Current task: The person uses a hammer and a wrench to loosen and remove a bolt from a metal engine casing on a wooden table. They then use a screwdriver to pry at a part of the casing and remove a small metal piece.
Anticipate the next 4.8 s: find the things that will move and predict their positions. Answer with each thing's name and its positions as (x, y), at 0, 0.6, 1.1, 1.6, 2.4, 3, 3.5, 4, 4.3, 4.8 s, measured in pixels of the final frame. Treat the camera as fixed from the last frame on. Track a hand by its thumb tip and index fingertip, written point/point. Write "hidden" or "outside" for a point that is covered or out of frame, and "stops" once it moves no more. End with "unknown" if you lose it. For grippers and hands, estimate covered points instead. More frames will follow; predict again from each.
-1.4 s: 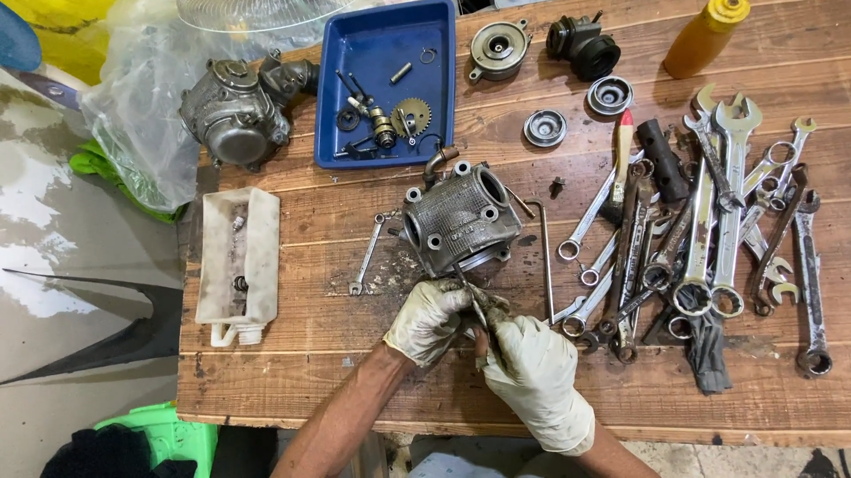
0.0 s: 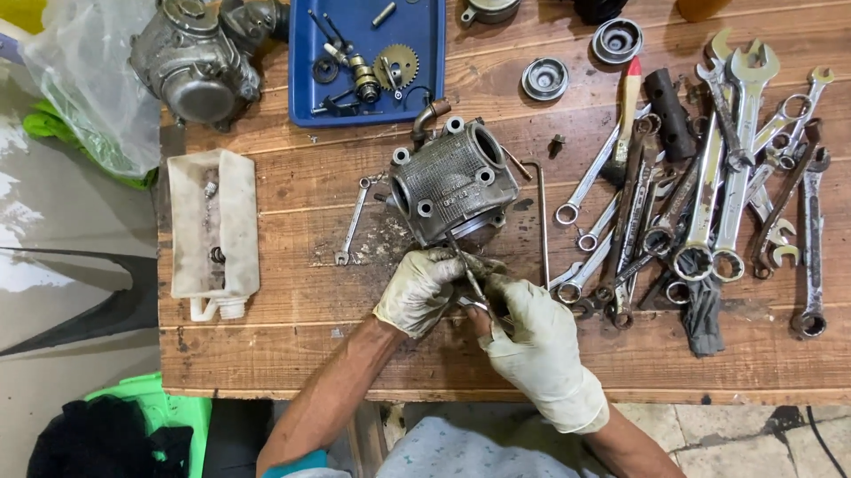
left hand: (471, 262)/(482, 258) (474, 262)/(490, 270) (476, 261)/(486, 270) (478, 261)/(492, 264) (473, 274)/(492, 267) (469, 280)/(489, 272) (465, 277)/(482, 276) (446, 268)/(487, 256) (464, 276)/(484, 270) (473, 270)/(489, 259)
right hand: (478, 311)/(490, 293) (482, 298)/(494, 295) (483, 298)/(492, 293) (505, 298)/(514, 255) (539, 330)/(537, 303) (589, 256)/(567, 206) (549, 143)/(553, 91) (559, 182)/(564, 134) (510, 234)/(533, 160) (482, 310)/(495, 287)

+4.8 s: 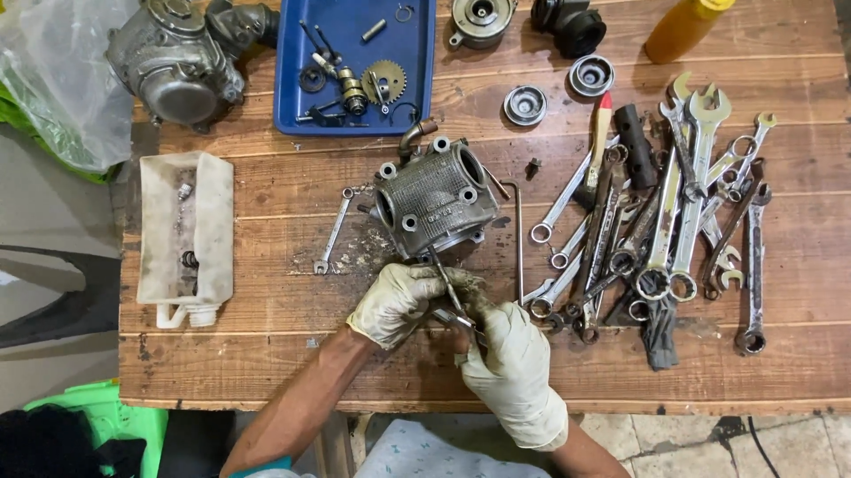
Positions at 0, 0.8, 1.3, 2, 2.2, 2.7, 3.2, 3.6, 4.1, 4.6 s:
grey metal engine cylinder head: (433, 199) (433, 199) (433, 199) (433, 199) (440, 198) (452, 205) (441, 204) stops
long steel bolt: (445, 281) (448, 277) (451, 280) (455, 281) (454, 281) (417, 277) (390, 271) (396, 266) (367, 248) (364, 243)
left hand: (456, 286)/(471, 275) (459, 283)/(468, 279) (453, 279)/(459, 283) (426, 255)/(379, 187) (418, 257)/(390, 178) (397, 247)/(421, 165) (367, 266)/(366, 237) (394, 300)/(405, 302) (357, 272)/(365, 274) (348, 268)/(351, 263)
right hand: (463, 325)/(476, 302) (457, 308)/(472, 318) (459, 312)/(474, 316) (460, 309)/(474, 317) (458, 310)/(474, 322) (402, 315)/(423, 321) (439, 353)/(447, 327) (475, 358)/(481, 333) (477, 362)/(482, 341) (478, 359)/(482, 326)

